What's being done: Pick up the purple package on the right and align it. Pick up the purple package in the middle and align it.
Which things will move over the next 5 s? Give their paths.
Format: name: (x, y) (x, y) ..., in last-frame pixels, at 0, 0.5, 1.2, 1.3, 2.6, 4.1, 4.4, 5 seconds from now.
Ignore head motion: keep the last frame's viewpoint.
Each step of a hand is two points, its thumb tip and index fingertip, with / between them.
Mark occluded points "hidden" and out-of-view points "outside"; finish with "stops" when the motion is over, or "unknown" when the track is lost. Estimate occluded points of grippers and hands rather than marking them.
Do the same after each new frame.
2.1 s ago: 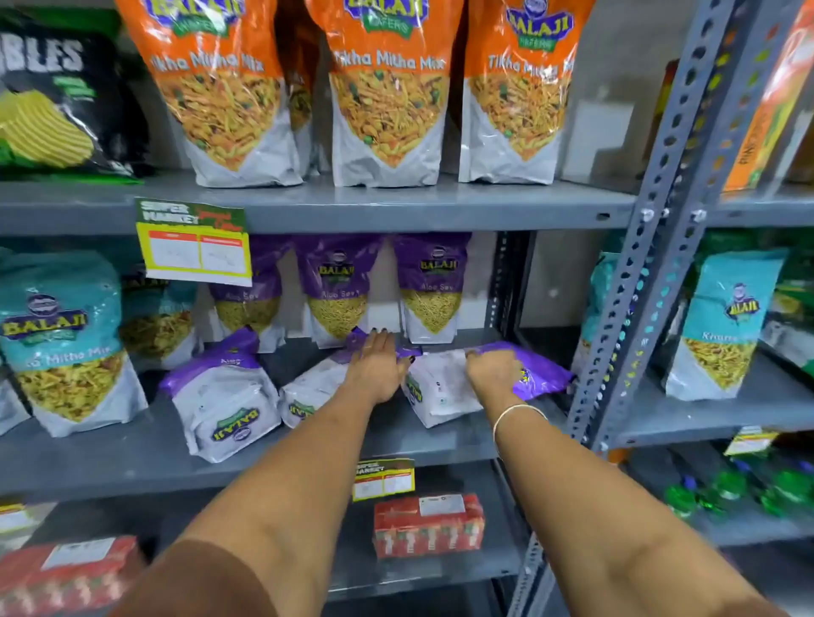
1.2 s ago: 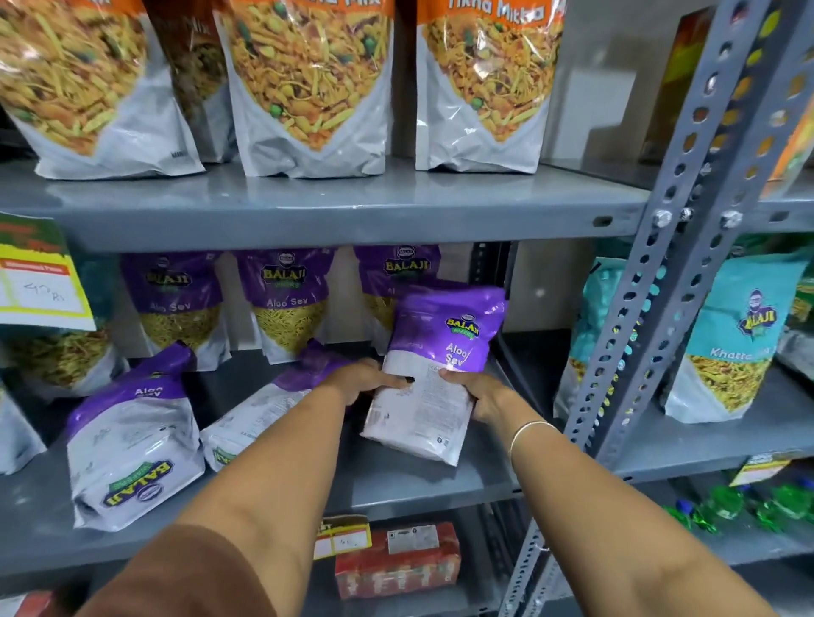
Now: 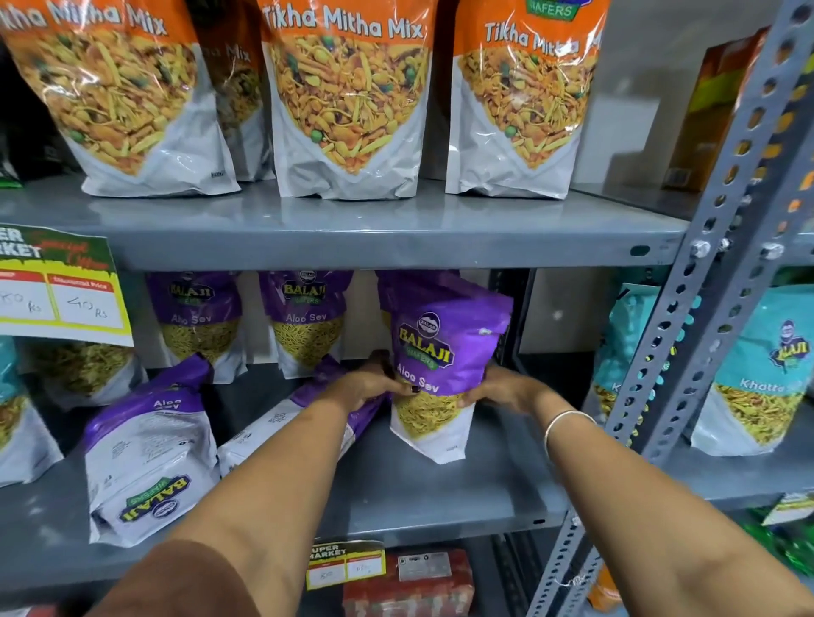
purple Aloo Sev packet: (439, 366) (446, 359) (453, 368) (460, 375) (498, 390) stops
purple Aloo Sev packet: (286, 420) (286, 420) (286, 420) (286, 420) (294, 439) (307, 375) (318, 366) (317, 366)
left hand: (412, 401)/(404, 371) (426, 401)/(424, 376) (434, 420)/(422, 395) (439, 430)/(427, 403) (288, 425)/(276, 432) (280, 420)/(282, 401) (299, 405)/(287, 361) (301, 415)/(296, 377)
right hand: (459, 410)/(447, 381) (455, 399)/(460, 361) (451, 411)/(474, 370) (456, 420)/(479, 379) (305, 432)/(313, 447) (321, 427)/(320, 390) (354, 389)/(351, 373) (318, 402)/(336, 370)

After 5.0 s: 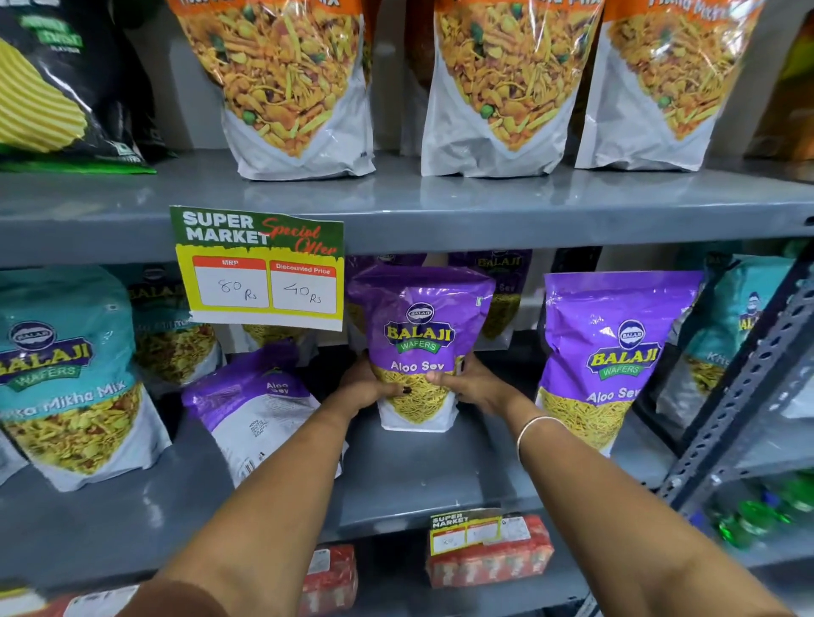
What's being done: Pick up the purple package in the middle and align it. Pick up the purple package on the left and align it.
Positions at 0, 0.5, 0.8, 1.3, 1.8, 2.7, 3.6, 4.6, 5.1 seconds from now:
purple Aloo Sev packet: (421, 347) (449, 378) (469, 392) stops
purple Aloo Sev packet: (258, 413) (258, 413) (258, 413) (258, 413) (271, 432) (274, 349) (291, 353) (281, 360) (299, 411)
left hand: (405, 395)/(387, 359) (437, 432)/(409, 384) (457, 449)/(422, 400) (367, 416)/(348, 404) (249, 433)/(248, 447) (256, 401)/(248, 371) (262, 404)/(251, 354) (276, 409)/(271, 374) (289, 474)/(274, 425)
right hand: (425, 382)/(432, 351) (456, 412)/(465, 380) (477, 423)/(483, 387) (436, 450)/(486, 494) (292, 407)/(321, 421) (280, 395)/(304, 371) (321, 385)/(325, 364) (281, 394)/(295, 368) (304, 452)/(342, 392)

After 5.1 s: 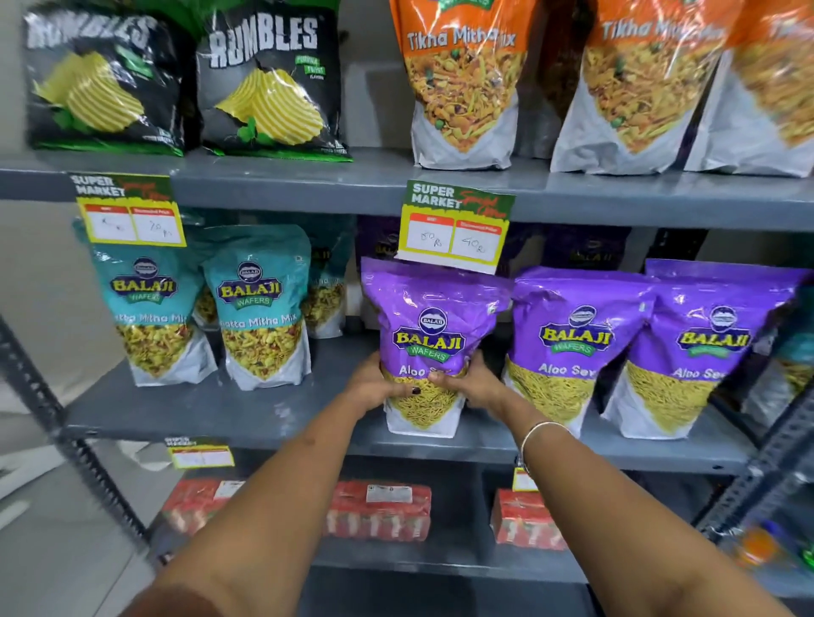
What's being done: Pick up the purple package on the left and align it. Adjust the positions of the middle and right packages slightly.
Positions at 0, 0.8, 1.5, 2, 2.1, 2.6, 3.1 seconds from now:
purple Aloo Sev packet: (570, 349) (570, 349) (570, 349) (551, 350) (538, 347) (520, 345) (517, 343)
purple Aloo Sev packet: (429, 347) (391, 337) (371, 334) stops
left hand: (416, 394)/(402, 360) (377, 399)/(358, 366) (432, 422)/(431, 429) (527, 404)/(495, 370) (515, 401)/(484, 367) (499, 397)/(465, 367) (566, 440)/(561, 440)
right hand: (429, 379)/(455, 342) (398, 403)/(420, 369) (524, 444)/(537, 442) (553, 409)/(570, 375) (540, 405)/(556, 373) (520, 398)/(541, 369) (668, 440)/(691, 442)

